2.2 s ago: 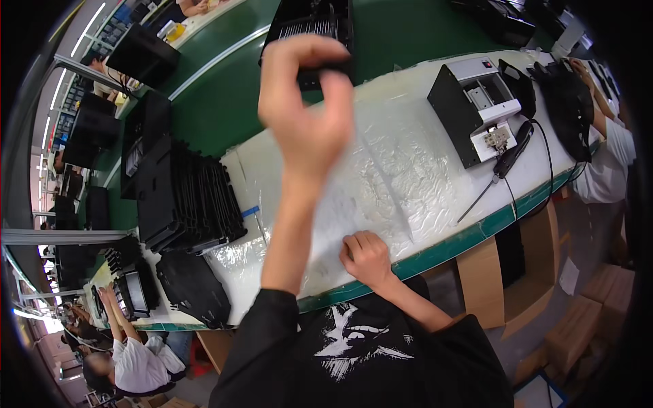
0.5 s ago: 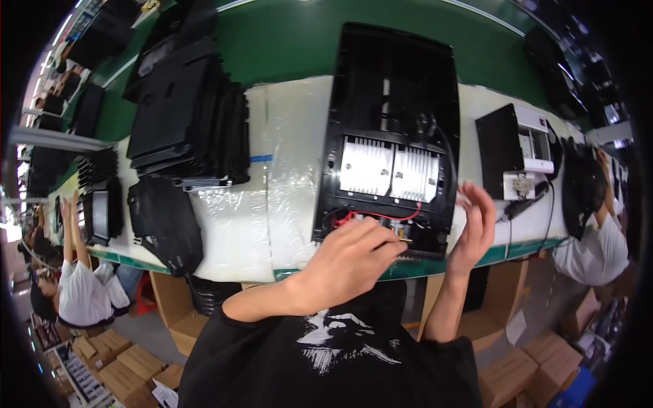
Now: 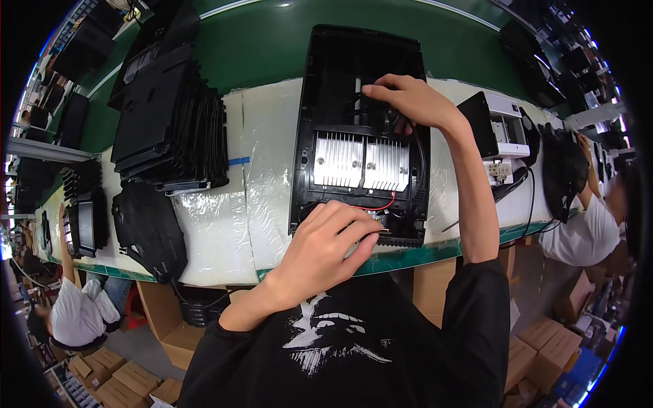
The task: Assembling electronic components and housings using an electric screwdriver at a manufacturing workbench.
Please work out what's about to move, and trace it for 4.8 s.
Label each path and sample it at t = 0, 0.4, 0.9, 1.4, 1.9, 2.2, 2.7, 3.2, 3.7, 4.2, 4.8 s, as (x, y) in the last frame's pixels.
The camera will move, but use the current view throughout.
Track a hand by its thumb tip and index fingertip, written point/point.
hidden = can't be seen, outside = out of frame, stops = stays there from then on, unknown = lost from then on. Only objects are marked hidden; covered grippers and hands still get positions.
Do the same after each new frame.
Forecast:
black plastic housing with heat sinks: (363, 136) (353, 136) (367, 129) (372, 132) (373, 130) (368, 134) (369, 136) (358, 136) (365, 156) stops
black plastic divider panel with round hole: (153, 110) (153, 110) (153, 110) (153, 110) (153, 110) (153, 110) (153, 110) (153, 110) (153, 110) (162, 71) (398, 115)
black power cord: (393, 114) (458, 122) (441, 254) (433, 252) (441, 245) (443, 250) (424, 257) (433, 259) stops
left hand: (370, 237)/(376, 226) (423, 224)/(424, 197) (409, 242)/(415, 226) (404, 233)/(411, 223) (398, 230)/(408, 221) (395, 237)/(404, 226) (396, 233)/(405, 224) (265, 175)/(264, 145) (239, 186)/(202, 143) (138, 120)/(136, 99) (307, 139)/(304, 103)
right hand: (371, 90)/(378, 91) (458, 80)/(453, 45) (466, 278)/(476, 267) (426, 237)/(433, 250) (426, 235)/(439, 242) (425, 243)/(439, 249) (422, 233)/(431, 244) (430, 199)/(425, 180) (441, 210)/(439, 202) (454, 203)/(449, 194) (448, 160)/(459, 128)

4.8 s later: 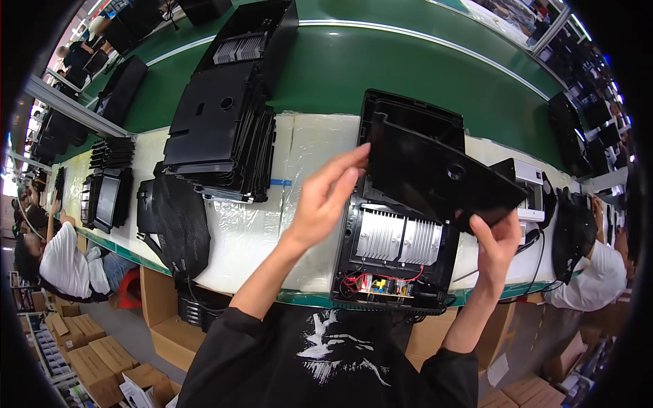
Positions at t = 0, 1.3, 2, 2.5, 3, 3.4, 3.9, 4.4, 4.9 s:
black plastic divider panel with round hole: (441, 175) (424, 183) (406, 177) (422, 182) (412, 187) (413, 191) (409, 189) (403, 189) (389, 196)
black electric screwdriver: (527, 241) (527, 241) (527, 241) (527, 241) (527, 241) (527, 241) (513, 248) (571, 316) (577, 294)
black power cord: (434, 309) (434, 309) (434, 309) (434, 309) (434, 309) (434, 309) (434, 309) (473, 295) (452, 301)
left hand: (360, 182)/(362, 148) (353, 173)/(355, 158) (343, 172)/(345, 157) (397, 189)/(420, 175) (394, 189)/(410, 182) (399, 196)/(410, 187) (395, 193)/(406, 183) (345, 244)/(344, 187) (336, 257)/(329, 197)
right hand: (474, 220)/(488, 193) (450, 205)/(463, 185) (442, 197)/(462, 177) (449, 198)/(459, 185) (438, 198)/(444, 188) (476, 207)/(488, 195) (520, 240)/(521, 250) (585, 313)/(583, 294) (592, 317)/(585, 276)

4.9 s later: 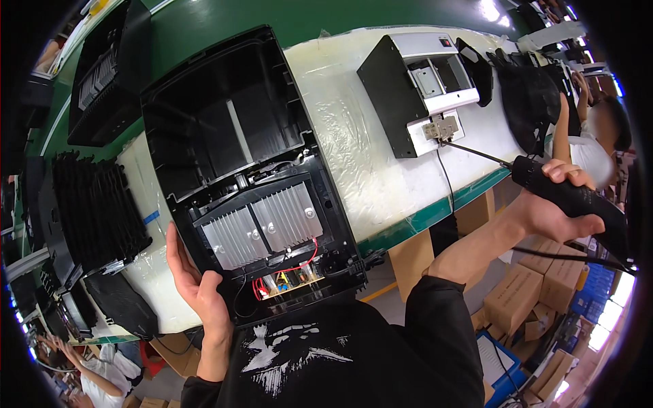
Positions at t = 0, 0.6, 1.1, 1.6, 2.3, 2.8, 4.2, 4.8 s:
black plastic divider panel with round hole: (243, 171) (241, 165) (233, 167) (234, 164) (239, 166) (233, 163) (241, 158) (231, 164)
black electric screwdriver: (566, 196) (540, 80) (542, 378) (450, 380) (434, 354) (440, 350) (526, 59) (603, 336)
black power cord: (365, 275) (384, 246) hidden hidden hidden hidden (380, 250) hidden
left hand: (215, 277)/(172, 224) (220, 270)/(178, 214) (221, 271)/(180, 214) (222, 270)/(180, 214) (219, 267)/(178, 215) (221, 266)/(178, 212) (218, 270)/(177, 214) (224, 262)/(187, 208)
right hand: (598, 239)/(574, 175) (571, 63)/(542, 53) unknown

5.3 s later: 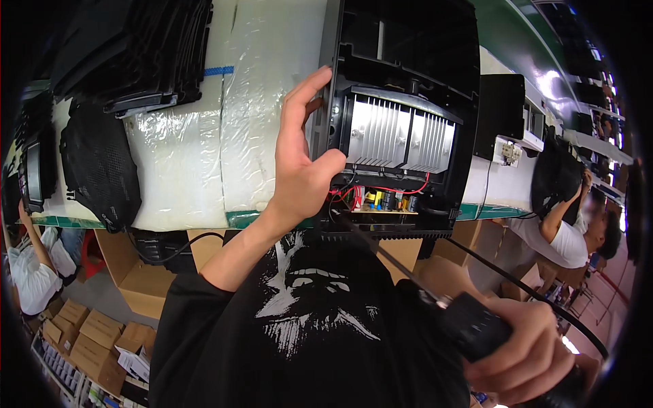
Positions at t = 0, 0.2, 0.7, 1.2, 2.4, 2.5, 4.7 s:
black plastic housing with heat sinks: (404, 97) (401, 96) (394, 98) (396, 93) (404, 95) (404, 96) (383, 126)
black plastic divider panel with round hole: (408, 63) (405, 63) (402, 67) (403, 61) (410, 75) (410, 75) (388, 119)
black electric screwdriver: (505, 352) (461, 329) (436, 320) (423, 325) (553, 346) (556, 341) (601, 198)
left hand: (333, 149)/(332, 74) (328, 147)/(325, 75) (338, 151)/(336, 79) (340, 150)/(339, 79) (332, 161)/(329, 76) (331, 163)/(328, 77) (301, 209)/(293, 113)
right hand: outside/(512, 401) (447, 379)/(460, 357) (421, 348)/(425, 347) (384, 343)/(403, 342) (538, 407)/(585, 356) (544, 401)/(582, 357) unknown

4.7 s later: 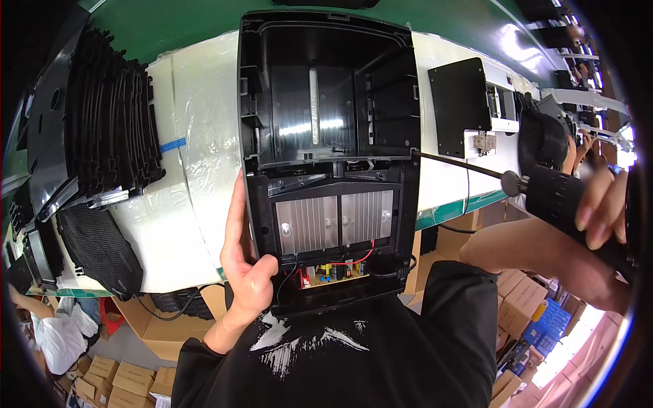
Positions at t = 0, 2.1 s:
black electric screwdriver: (582, 209) (593, 250)

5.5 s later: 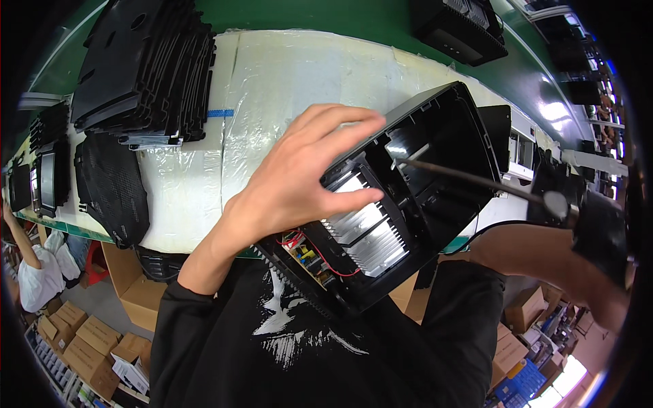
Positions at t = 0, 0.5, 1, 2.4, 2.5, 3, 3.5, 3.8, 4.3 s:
black plastic housing with heat sinks: (386, 196) (379, 217) (372, 207) (377, 203) (378, 205) (372, 199) (372, 200) (369, 199) (379, 212)
black plastic divider panel with round hole: (404, 189) (394, 212) (394, 197) (397, 197) (398, 198) (398, 193) (397, 191) (394, 190) (404, 197)
black electric screwdriver: hidden hidden (598, 232) (528, 144) (532, 149) (526, 131) (505, 104) (497, 100) (601, 245)
left hand: (343, 197)/(359, 136) (364, 226)/(375, 210) (306, 199)/(311, 162) (300, 193)/(310, 170) (299, 194)/(310, 171) (299, 190)/(311, 167) (299, 191)/(312, 168) (299, 189)/(311, 166) (299, 183)/(332, 154)

